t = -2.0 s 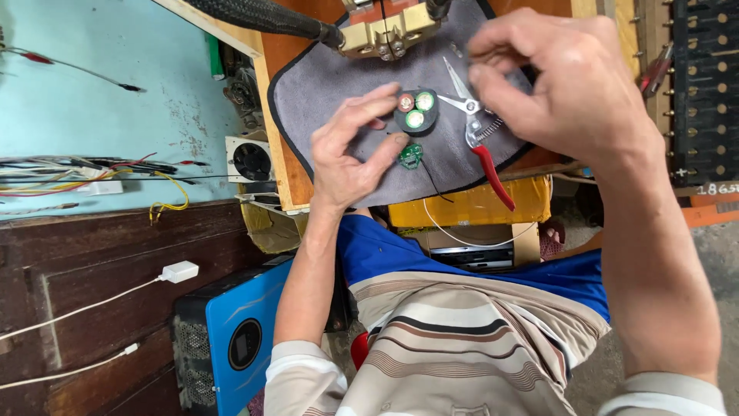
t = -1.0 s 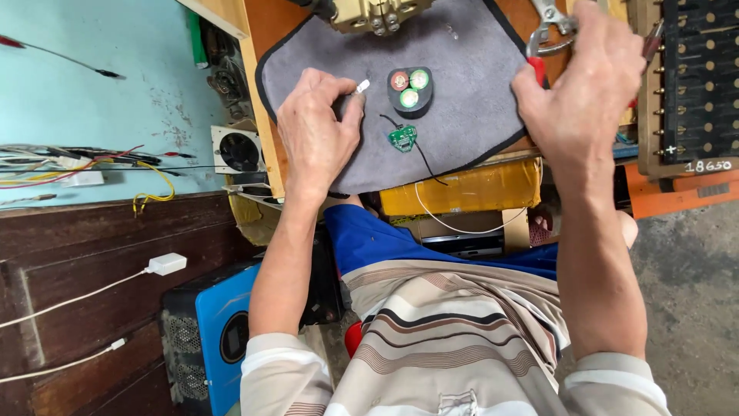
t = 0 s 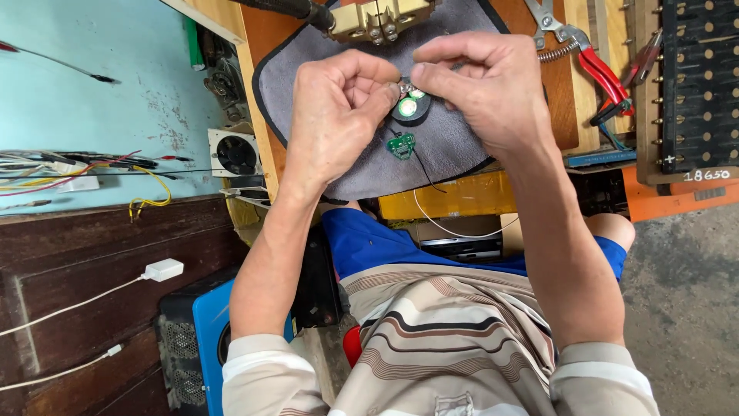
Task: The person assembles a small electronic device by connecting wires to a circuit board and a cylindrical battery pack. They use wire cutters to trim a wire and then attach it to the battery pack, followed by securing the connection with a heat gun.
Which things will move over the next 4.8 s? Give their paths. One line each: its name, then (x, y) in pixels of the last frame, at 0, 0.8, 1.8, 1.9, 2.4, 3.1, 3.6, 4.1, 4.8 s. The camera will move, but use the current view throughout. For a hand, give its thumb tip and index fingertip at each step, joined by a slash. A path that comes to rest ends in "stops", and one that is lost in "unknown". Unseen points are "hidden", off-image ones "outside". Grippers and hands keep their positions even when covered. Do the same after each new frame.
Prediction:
left hand: (399, 88)/(401, 81) (372, 92)/(374, 86) (407, 126)/(394, 95) (407, 124)/(393, 92) (406, 123)/(396, 95) (406, 126)/(396, 95) (406, 127)/(385, 92) (406, 126)/(389, 97) (408, 126)/(396, 99)
right hand: (409, 74)/(414, 59) (407, 78)/(404, 68) (413, 83)/(403, 53) (410, 80)/(413, 47) (416, 82)/(408, 75) stops

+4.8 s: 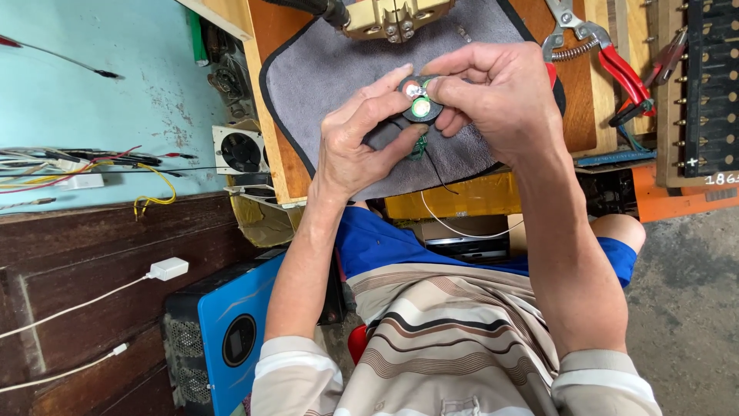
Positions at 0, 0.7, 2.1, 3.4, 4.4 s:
black three-cell battery pack: (420, 99) (421, 100) (417, 61) stops
left hand: (421, 125)/(410, 97) (422, 126)/(410, 99) (424, 86)/(404, 57) (425, 85)/(394, 51) (420, 82)/(401, 53)
right hand: (428, 83)/(421, 76) (432, 86)/(420, 78) (428, 34)/(409, 33) (420, 40)/(415, 43) (421, 41)/(413, 32)

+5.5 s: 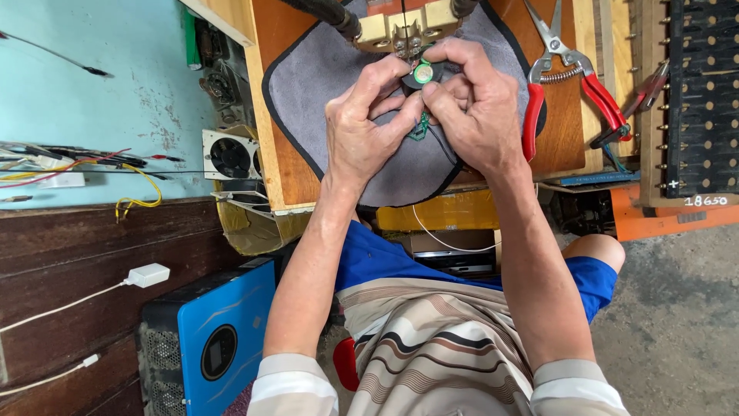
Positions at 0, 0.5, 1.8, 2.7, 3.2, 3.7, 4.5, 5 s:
right hand: (431, 83)/(431, 55) (428, 89)/(431, 57) (447, 68)/(429, 56) (429, 45)/(442, 65) (425, 46)/(427, 58) (427, 48)/(427, 49) (431, 50)/(427, 25) (441, 56)/(431, 46)

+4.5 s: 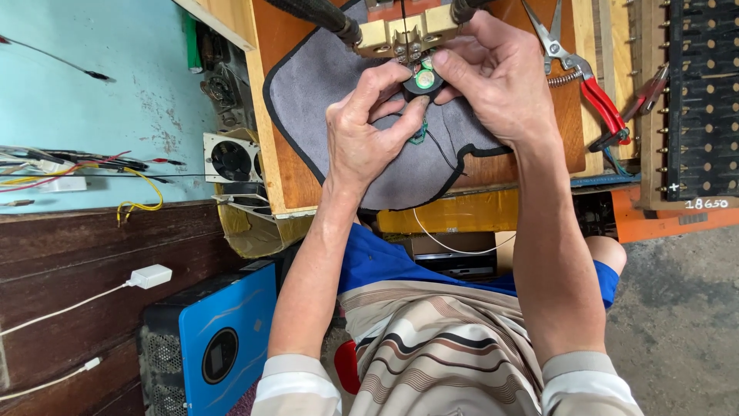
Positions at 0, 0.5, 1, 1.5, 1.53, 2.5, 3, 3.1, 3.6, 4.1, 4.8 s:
right hand: (431, 55)/(427, 30) (441, 61)/(430, 51) (442, 70)/(428, 54) (438, 74)/(429, 55) (438, 74)/(429, 54) (440, 72)/(427, 54) (426, 94)/(432, 56) (428, 94)/(432, 60) (424, 95)/(439, 52) (428, 95)/(434, 59) (435, 52)/(430, 48)

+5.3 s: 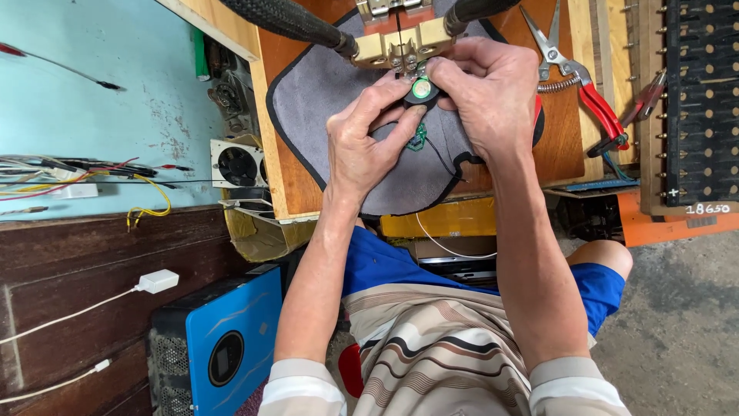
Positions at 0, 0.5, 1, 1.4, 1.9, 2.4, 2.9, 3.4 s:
black three-cell battery pack: (421, 89) (420, 90) (421, 88) (424, 74) (425, 74) (427, 73) (428, 87) (427, 84)
left hand: (418, 111)/(410, 85) (419, 111)/(406, 86) (419, 110)/(408, 85) (410, 90)/(404, 64) unknown
right hand: (433, 61)/(428, 60) (429, 65)/(424, 50) (431, 60)/(423, 52) (429, 39)/(434, 34) outside (438, 47)/(425, 36) (438, 61)/(441, 45) (437, 59)/(437, 49)

